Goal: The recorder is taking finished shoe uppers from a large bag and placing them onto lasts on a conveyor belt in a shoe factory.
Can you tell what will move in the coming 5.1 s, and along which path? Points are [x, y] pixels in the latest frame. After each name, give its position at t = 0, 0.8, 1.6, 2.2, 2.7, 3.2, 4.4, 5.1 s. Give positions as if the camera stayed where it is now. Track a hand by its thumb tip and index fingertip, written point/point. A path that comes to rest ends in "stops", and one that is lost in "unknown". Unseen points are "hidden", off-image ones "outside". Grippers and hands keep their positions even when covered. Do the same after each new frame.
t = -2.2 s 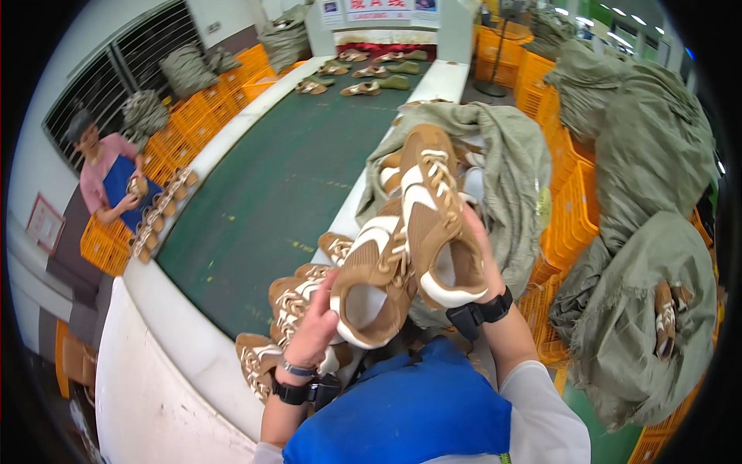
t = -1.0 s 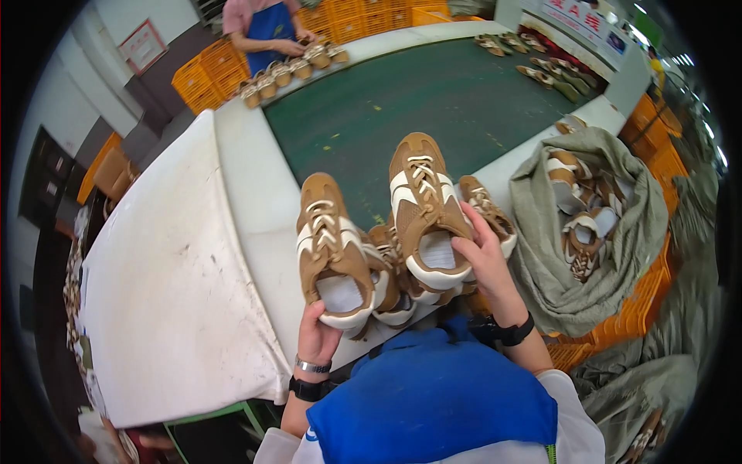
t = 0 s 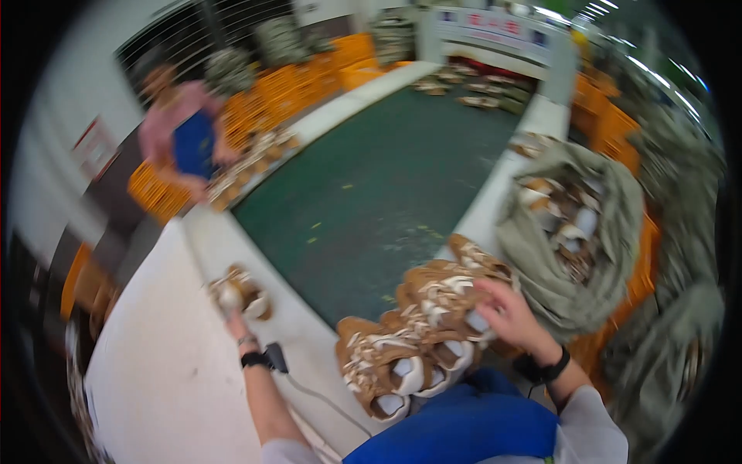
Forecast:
brown and white shoe upper: [232, 292] [583, 298] hidden hidden hidden hidden hidden hidden
brown and white shoe upper: hidden [572, 248] [526, 256] stops
brown and white shoe upper: hidden hidden hidden [558, 230] [502, 248] [442, 278] [256, 314] [253, 280]
brown and white shoe upper: hidden hidden [596, 203] [596, 203] [596, 203] [553, 212] [480, 248] [497, 249]
left hand: [236, 303]/[237, 302] [636, 436]/[653, 434] [468, 319]/[463, 290] [494, 310]/[489, 285] [499, 287]/[477, 260] [454, 330]/[422, 301] [255, 316]/[257, 309] [318, 346]/[314, 334]
right hand: [485, 307]/[481, 282] [553, 250]/[556, 244] [529, 264]/[512, 258] [533, 252]/[539, 243] [549, 270]/[547, 254] [568, 241]/[554, 227] [511, 276]/[496, 260] [538, 289]/[542, 278]

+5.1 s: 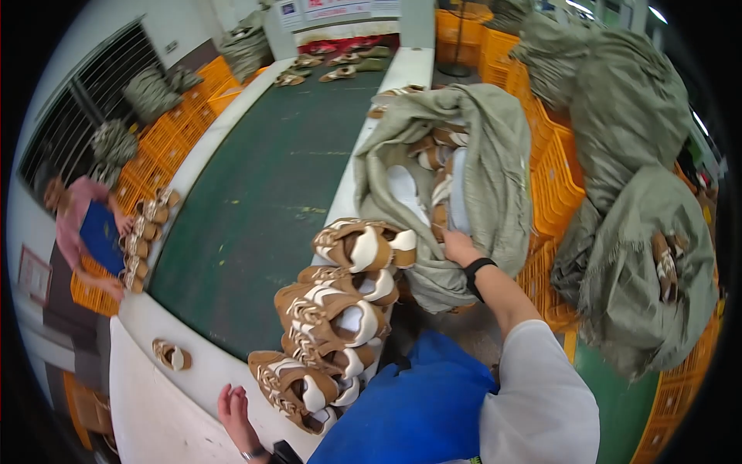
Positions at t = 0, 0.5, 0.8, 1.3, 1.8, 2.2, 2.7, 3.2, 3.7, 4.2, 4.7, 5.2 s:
brown and white shoe upper: [406, 193] [408, 193] [426, 177] [355, 290] [358, 285] stops
brown and white shoe upper: hidden hidden [450, 236] [450, 236] [467, 204] [480, 178] [309, 290] [247, 387] [292, 410] [282, 408] stops
brown and white shoe upper: hidden hidden hidden hidden hidden hidden [457, 203] [463, 182] [471, 184] [445, 189] [405, 294] [258, 323]
left hand: [233, 393]/[229, 383] [346, 356]/[340, 333] [352, 337]/[344, 315] [358, 303]/[345, 278] [362, 300]/[350, 274] [369, 297]/[331, 252] [347, 361]/[304, 347] [292, 416]/[274, 419] [325, 435]/[310, 436] [312, 390]/[295, 378] [373, 362]/[321, 306] [259, 393]/[295, 361]
right hand: [445, 251]/[447, 237] [425, 225]/[419, 209] [462, 189]/[449, 187] [413, 258]/[410, 263] [476, 215]/[480, 205] [515, 161]/[508, 147] [371, 227]/[368, 194] [460, 210]/[461, 197] [457, 219]/[471, 199] [476, 201]/[468, 192] [438, 228]/[415, 235] [462, 212]/[471, 197]

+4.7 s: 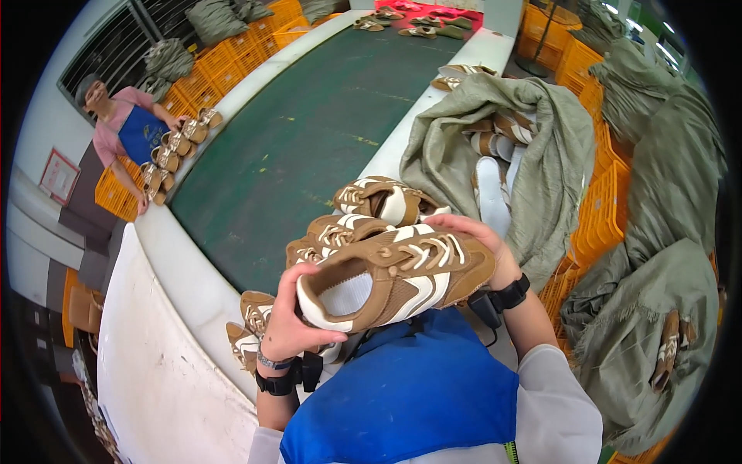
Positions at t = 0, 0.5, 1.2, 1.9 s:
brown and white shoe upper: [394, 278] [245, 266] [239, 327] [165, 264]
brown and white shoe upper: [492, 195] [490, 185] [487, 185] [489, 171]
left hand: [343, 337]/[309, 264] [232, 333]/[274, 311] [274, 367]/[245, 362] [224, 263]/[209, 248]
right hand: [455, 216]/[430, 217] [491, 205]/[505, 194] [486, 210]/[504, 192] [500, 199]/[504, 190]

